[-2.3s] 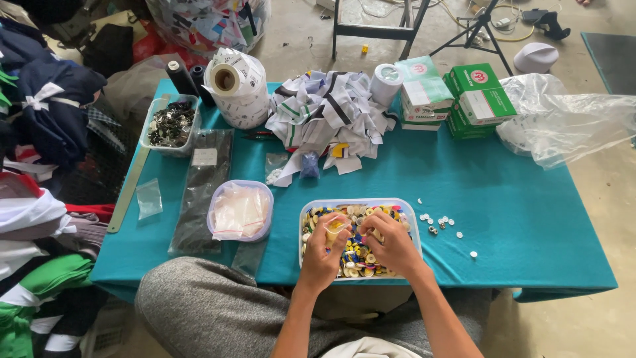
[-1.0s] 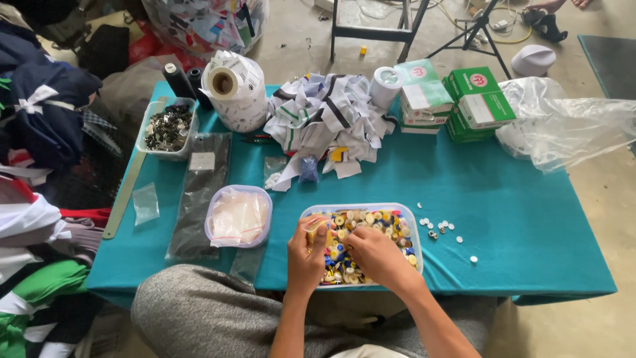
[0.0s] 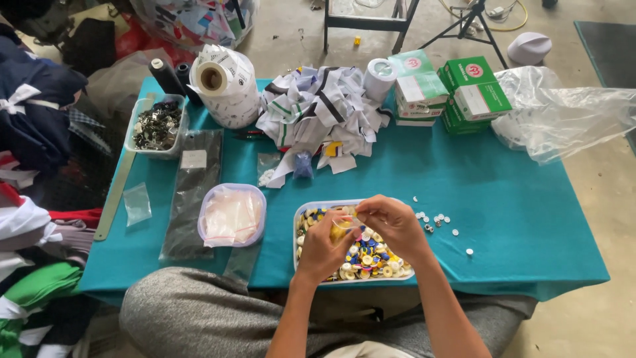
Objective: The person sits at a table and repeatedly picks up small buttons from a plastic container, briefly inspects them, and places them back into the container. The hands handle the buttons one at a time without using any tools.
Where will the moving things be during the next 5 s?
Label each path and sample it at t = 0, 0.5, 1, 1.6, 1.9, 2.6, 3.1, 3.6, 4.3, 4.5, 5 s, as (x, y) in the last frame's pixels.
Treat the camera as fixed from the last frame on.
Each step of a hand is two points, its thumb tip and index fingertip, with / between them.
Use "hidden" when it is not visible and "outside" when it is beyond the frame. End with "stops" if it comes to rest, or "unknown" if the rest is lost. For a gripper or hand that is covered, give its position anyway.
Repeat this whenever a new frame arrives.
left hand: (362, 231)/(350, 221) (355, 228)/(350, 217) (362, 241)/(359, 225) (354, 249)/(365, 221) (358, 247)/(365, 224) (356, 239)/(360, 235) (355, 238)/(363, 224) (351, 228)/(356, 217) (357, 235)/(360, 226) (362, 233)/(365, 228) (357, 231)/(353, 224)
right hand: (360, 216)/(356, 207) (366, 214)/(356, 209) (364, 236)/(355, 234) (361, 237)/(357, 241) (361, 244)/(361, 240) (358, 234)/(352, 235) (355, 234)/(359, 235) (352, 227)/(354, 219) (366, 233)/(358, 231) (369, 238)/(358, 234) (378, 217)/(377, 212)

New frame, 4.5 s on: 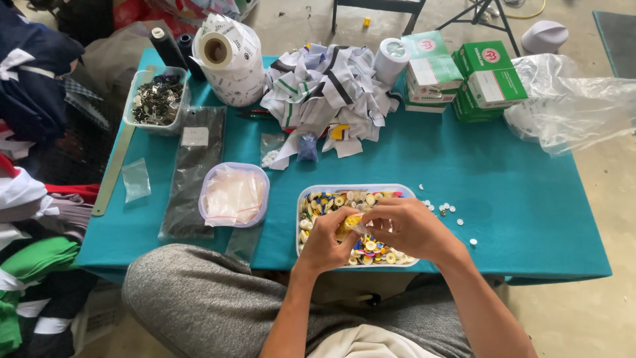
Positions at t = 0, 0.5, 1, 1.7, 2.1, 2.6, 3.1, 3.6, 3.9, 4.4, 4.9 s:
small clear zip bag of yellow buttons: (350, 223) (345, 218) (318, 214) stops
left hand: (365, 225)/(368, 220) (360, 224)/(356, 216) (330, 210)/(334, 202) (332, 205)/(326, 201) (334, 207)/(327, 201) (333, 206)/(326, 201) (333, 208)/(327, 203) (335, 208)/(329, 205) (335, 207)/(330, 205) (336, 207)/(329, 204) (331, 204)/(324, 205)
right hand: (372, 231)/(361, 226) (382, 210)/(381, 205) (337, 222)/(328, 207) (362, 217)/(354, 200) (367, 213)/(365, 192) (388, 202)/(371, 185) (366, 238)/(358, 221) (368, 220)/(363, 216) (379, 209)/(375, 209) (359, 215)/(356, 207) (330, 232)/(330, 223)

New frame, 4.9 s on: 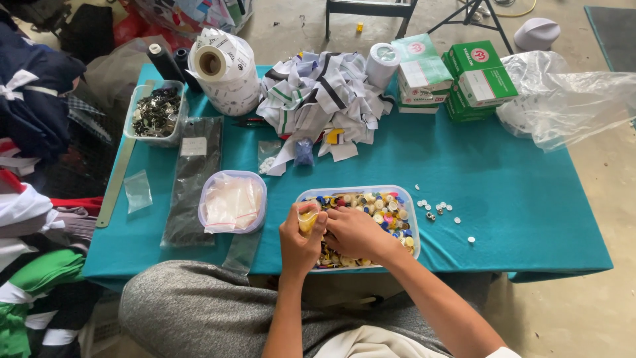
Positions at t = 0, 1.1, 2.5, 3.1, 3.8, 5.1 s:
small clear zip bag of yellow buttons: (308, 221) (311, 223) (318, 225) stops
left hand: (323, 211)/(317, 212) (328, 215)/(321, 211) (337, 220)/(327, 214) (338, 218)/(328, 213) (339, 220)/(329, 215) (340, 221)/(329, 220)
right hand: (327, 239)/(326, 229) (372, 210)/(361, 206) (362, 224)/(360, 213) (366, 217)/(356, 212) (365, 218)/(360, 210) (365, 220)/(353, 221)

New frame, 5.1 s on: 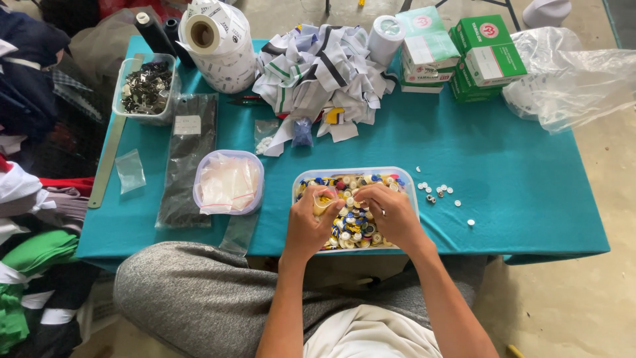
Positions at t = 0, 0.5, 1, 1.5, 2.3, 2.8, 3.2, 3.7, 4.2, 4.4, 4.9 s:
small clear zip bag of yellow buttons: (324, 202) (336, 199) (342, 205) (340, 204) (341, 204) (341, 198) (345, 203) (342, 203) (347, 209) stops
left hand: (343, 198)/(331, 198) (357, 205)/(343, 191) (358, 208)/(353, 200) (355, 208)/(353, 203) (352, 207)/(357, 197) (356, 205)/(357, 195) (358, 211)/(360, 198) (354, 204)/(360, 195) (361, 221)/(361, 195) (357, 220)/(360, 204) (357, 215)/(357, 204)
right hand: (367, 199)/(356, 200) (371, 187)/(364, 180) (349, 196)/(335, 183) (367, 203)/(348, 201) (351, 206)/(339, 198) (358, 199)/(355, 200) (362, 202)/(356, 201) (359, 200)/(344, 198) (360, 204)/(344, 201) (357, 211)/(344, 202) (362, 205)/(349, 188)

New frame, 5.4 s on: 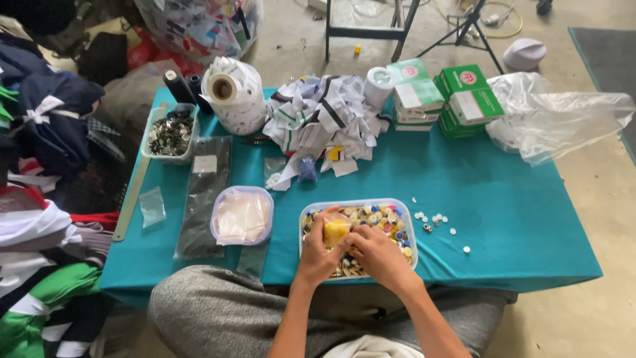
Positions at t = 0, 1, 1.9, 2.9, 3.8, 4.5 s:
left hand: (353, 232)/(337, 203) (345, 227)/(337, 222) (353, 231)/(344, 225) (361, 239)/(354, 235) stops
right hand: (353, 253)/(349, 244) (372, 222)/(365, 204) (365, 236)/(351, 224) (357, 234)/(343, 228) (357, 239)/(345, 237) (356, 240)/(341, 232)

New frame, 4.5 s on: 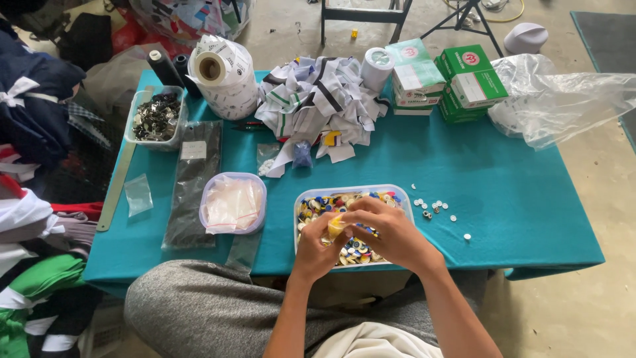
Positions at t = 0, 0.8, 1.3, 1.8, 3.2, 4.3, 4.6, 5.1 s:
small clear zip bag of yellow buttons: (336, 227) (339, 219) (336, 215) (319, 217) (302, 218) stops
left hand: (352, 227)/(351, 222) (346, 226)/(350, 212) (340, 218)/(349, 210) (311, 210)/(321, 201) (319, 212)/(305, 196) (321, 213)/(306, 198) stops
right hand: (350, 229)/(335, 221) (353, 222)/(342, 215) (353, 217)/(335, 209) (345, 222)/(332, 214) (332, 226)/(329, 225) (354, 218)/(346, 206) (356, 219)/(349, 200) (357, 221)/(347, 199)

